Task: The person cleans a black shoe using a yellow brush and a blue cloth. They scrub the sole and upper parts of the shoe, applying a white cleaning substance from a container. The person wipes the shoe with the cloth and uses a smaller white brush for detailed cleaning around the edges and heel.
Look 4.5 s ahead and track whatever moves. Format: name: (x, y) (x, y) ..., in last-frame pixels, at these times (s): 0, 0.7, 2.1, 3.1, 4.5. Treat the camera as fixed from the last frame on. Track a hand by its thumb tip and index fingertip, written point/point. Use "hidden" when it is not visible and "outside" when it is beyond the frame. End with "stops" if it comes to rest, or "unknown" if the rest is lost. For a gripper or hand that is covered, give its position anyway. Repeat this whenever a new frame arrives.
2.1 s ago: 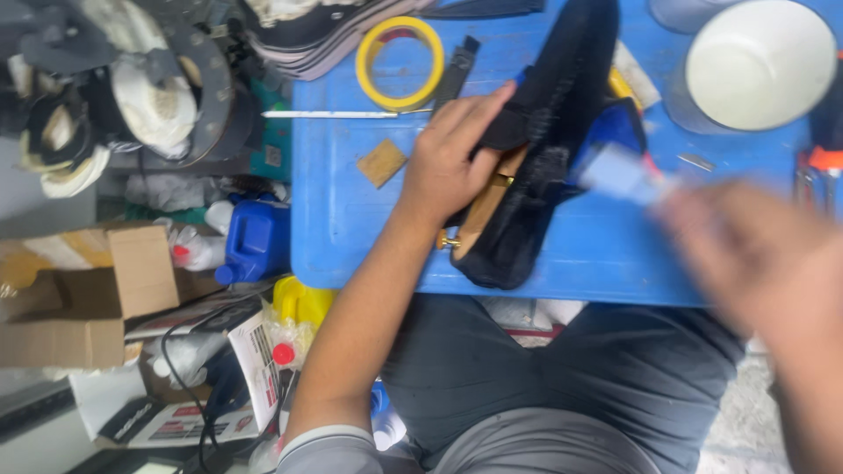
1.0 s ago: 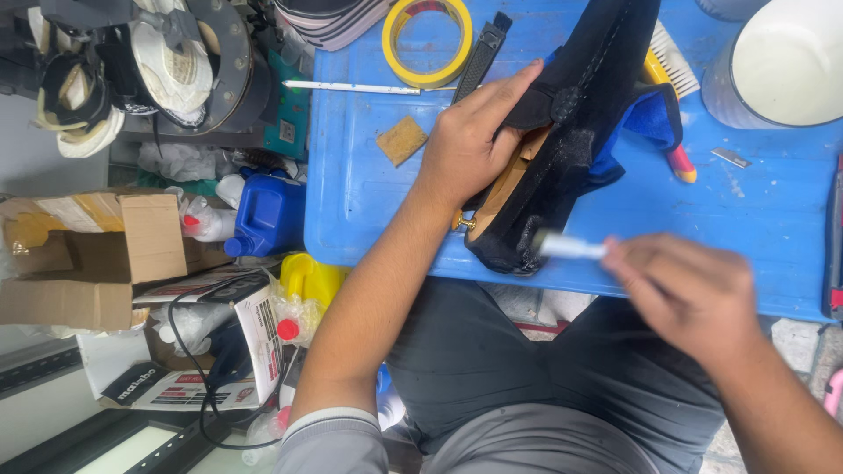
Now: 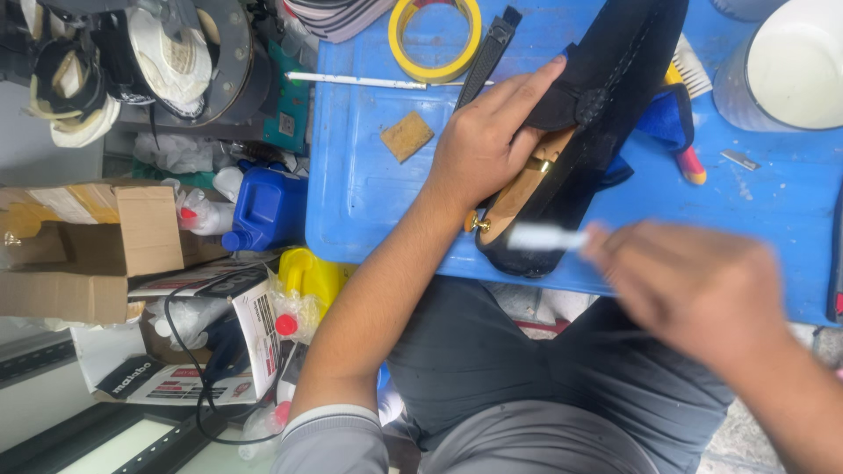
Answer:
small white toothbrush: (580, 240) (840, 63) (607, 247) (592, 255) (589, 220)
left hand: (531, 119)/(561, 57) (535, 126)/(560, 54) (505, 245)/(507, 224) (503, 242)/(505, 223) (487, 224)/(483, 221)
right hand: (591, 245)/(621, 262) (766, 134)/(780, 135) (609, 248)/(614, 251) (595, 256)/(632, 268) (600, 240)/(608, 241)

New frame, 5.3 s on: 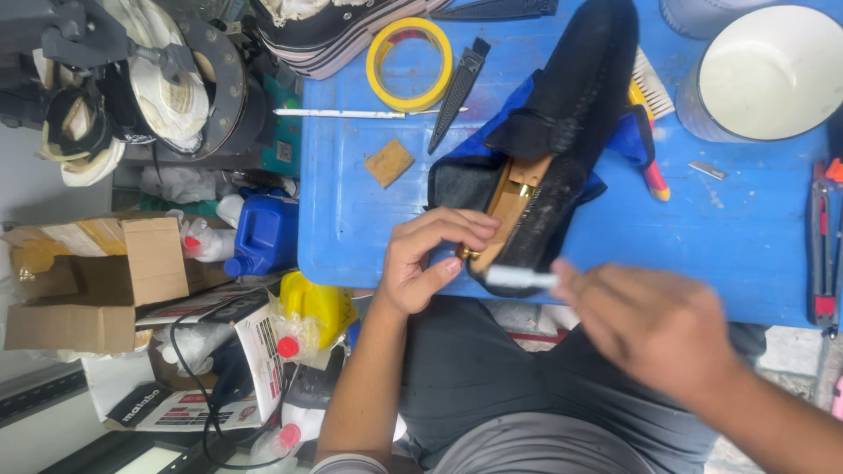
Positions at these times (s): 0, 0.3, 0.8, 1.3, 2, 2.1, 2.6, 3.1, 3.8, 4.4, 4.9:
black loafer with wooden shoe tree: (558, 145) (560, 147) (543, 145) (521, 129) (548, 135) (546, 140) (561, 147) (541, 173) (535, 188) (535, 193) (542, 190)
small white toothbrush: (553, 280) (561, 268) (647, 191) (778, 82) (599, 200) (542, 250) (586, 222) (655, 173) (822, 127) (716, 170) (684, 176)
left hand: (464, 259)/(476, 241) (467, 258)/(474, 245) (523, 304)/(475, 224) (501, 264)/(445, 193) (503, 257)/(461, 191) (502, 258)/(461, 190) (509, 271)/(472, 199) (485, 284)/(457, 206) (465, 284)/(446, 210) (492, 286)/(461, 204) (515, 271)/(461, 206)
right hand: (559, 289)/(582, 297) (567, 276)/(590, 289) (648, 201)/(659, 189) (828, 92)/(812, 82) (600, 232)/(602, 232) (564, 266)/(571, 267) (592, 244)/(597, 242) (650, 193)/(658, 216) (837, 145)/outside (741, 191)/(753, 171) (685, 197)/(690, 200)

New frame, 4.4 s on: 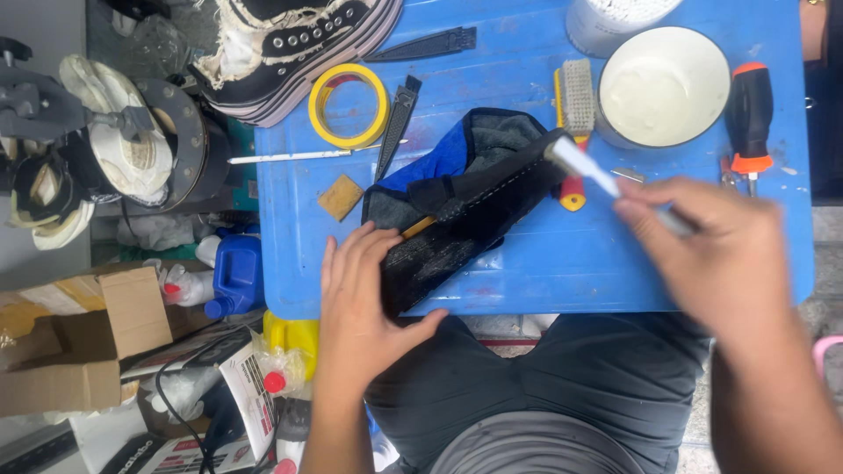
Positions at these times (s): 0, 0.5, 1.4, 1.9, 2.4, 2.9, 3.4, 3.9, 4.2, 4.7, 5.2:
small white toothbrush: (611, 186) (591, 191) (596, 215) (615, 193) (723, 112) (700, 79) (619, 167) (558, 224) (575, 204) (507, 242) (694, 110)
left hand: (438, 309)/(395, 240) (452, 295)/(398, 241) (435, 323)/(403, 254) (431, 321)/(404, 255) (424, 312)/(397, 252) (422, 305)/(390, 254) (426, 301)/(390, 259) (420, 299)/(392, 259) (408, 294)/(387, 261) (405, 295)/(383, 264) (364, 275)/(346, 264)
right hand: (634, 202)/(641, 184) (595, 210)/(600, 212) (603, 229)/(611, 213) (623, 210)/(630, 193) (733, 140)/(739, 122) (710, 107)/(710, 79) (635, 185)/(628, 160) (568, 253)/(567, 236) (582, 240)/(581, 230) (538, 267)/(526, 241) (705, 123)/(717, 103)

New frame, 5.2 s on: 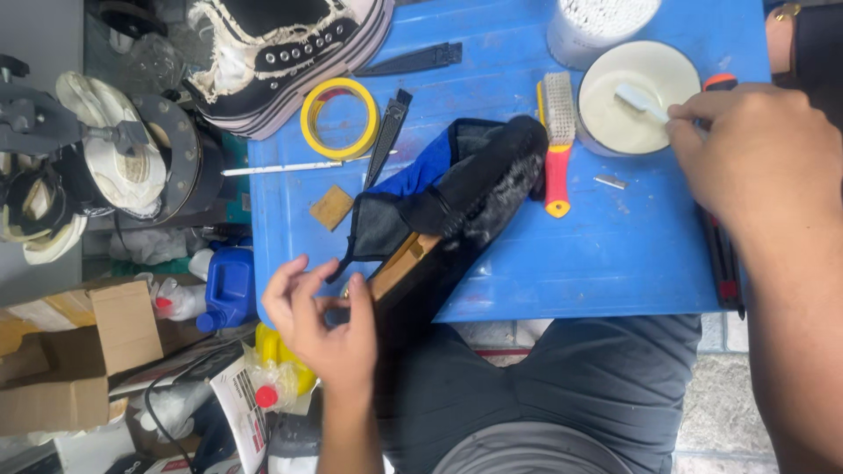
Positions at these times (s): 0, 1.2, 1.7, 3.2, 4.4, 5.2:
black loafer with wooden shoe tree: (454, 226) (451, 204) (454, 208) (438, 194) (446, 199) (459, 193)
small white toothbrush: (665, 118) (473, 267) (544, 160) (510, 152) (695, 82) (480, 296)
left hand: (356, 279)/(339, 268) (378, 253)/(377, 270) (383, 258)/(375, 274) (371, 236)/(397, 233) (383, 245)/(385, 263) (364, 235)/(397, 256)
right hand: (676, 131)/(686, 112) (501, 264)/(506, 259) (555, 183)/(556, 174) (517, 173)/(517, 156) (697, 104)/(700, 86) (499, 297)/(510, 294)

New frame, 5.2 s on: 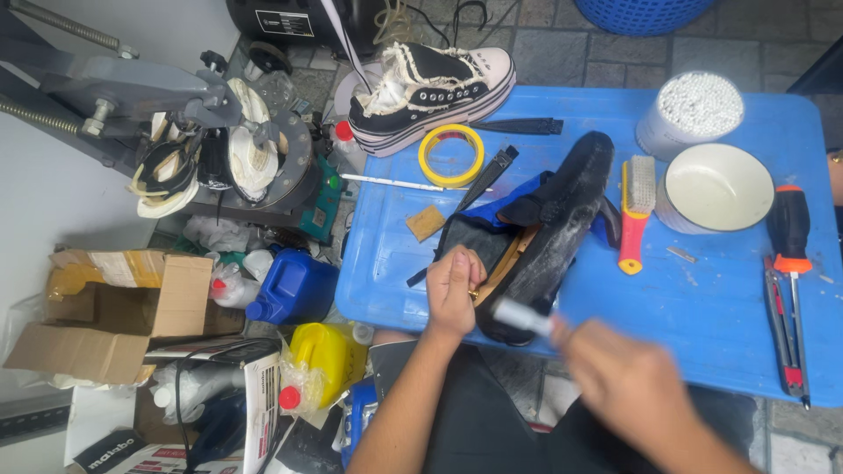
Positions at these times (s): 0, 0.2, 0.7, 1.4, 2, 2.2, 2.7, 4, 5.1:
black loafer with wooden shoe tree: (547, 237) (548, 236) (546, 236) (547, 234) (534, 227) (541, 228) (531, 224) stops
small white toothbrush: (547, 327) (542, 320) (572, 287) (532, 325) (584, 288) (557, 326) (722, 209) (603, 233) (554, 248)
left hand: (458, 250)/(474, 279) (462, 250)/(477, 279) (450, 258)/(473, 272) (440, 269)/(470, 270) (460, 248)/(464, 257) (462, 246)/(464, 254) (461, 245)/(461, 250) (488, 262)/(502, 249) (479, 266)/(493, 253)
right hand: (566, 330)/(574, 331) (558, 337)/(554, 322) (576, 315)/(576, 305) (555, 336)/(553, 319) (585, 309)/(597, 308) (575, 325)/(586, 327) (748, 217)/(749, 205) (614, 251)/(618, 247) (583, 284)/(564, 254)

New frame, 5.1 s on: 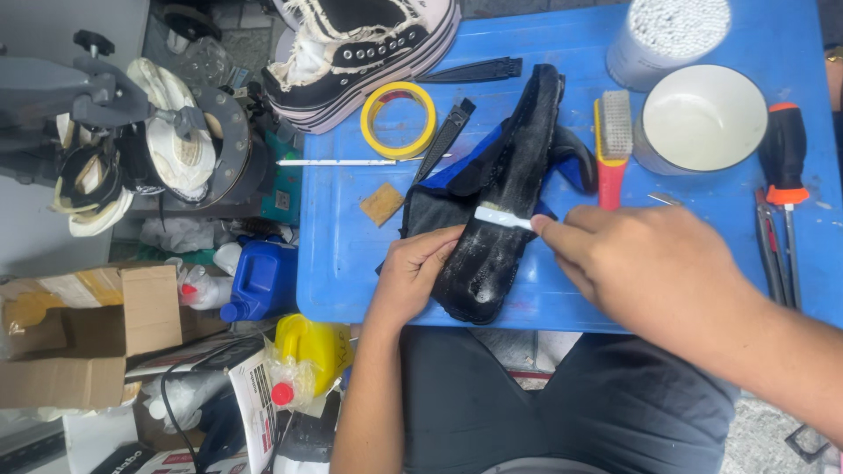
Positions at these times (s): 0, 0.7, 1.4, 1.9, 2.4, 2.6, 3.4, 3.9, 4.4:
black loafer with wooden shoe tree: (507, 195) (503, 194) (509, 186) (552, 196) (489, 204) (487, 205) (485, 196) (487, 207) (489, 202)
small white toothbrush: (529, 224) (517, 317) (509, 303) (639, 277) (744, 177) (762, 117) (589, 184) (585, 213) (508, 263)
left hand: (452, 245)/(466, 228) (453, 243)/(462, 233) (458, 239)/(452, 243) (496, 241)/(469, 261) (427, 249)/(399, 266) (421, 258)/(395, 269) (466, 280)/(455, 209) (449, 282)/(453, 223) (449, 278)/(456, 218)
right hand: (566, 263)/(541, 229) (558, 338)/(533, 311) (561, 331)/(520, 298) (621, 288)/(630, 270) (752, 203)/(761, 188) (789, 131)/(784, 116) (586, 205)/(592, 185) (582, 231)/(578, 216) (524, 278)/(519, 264)

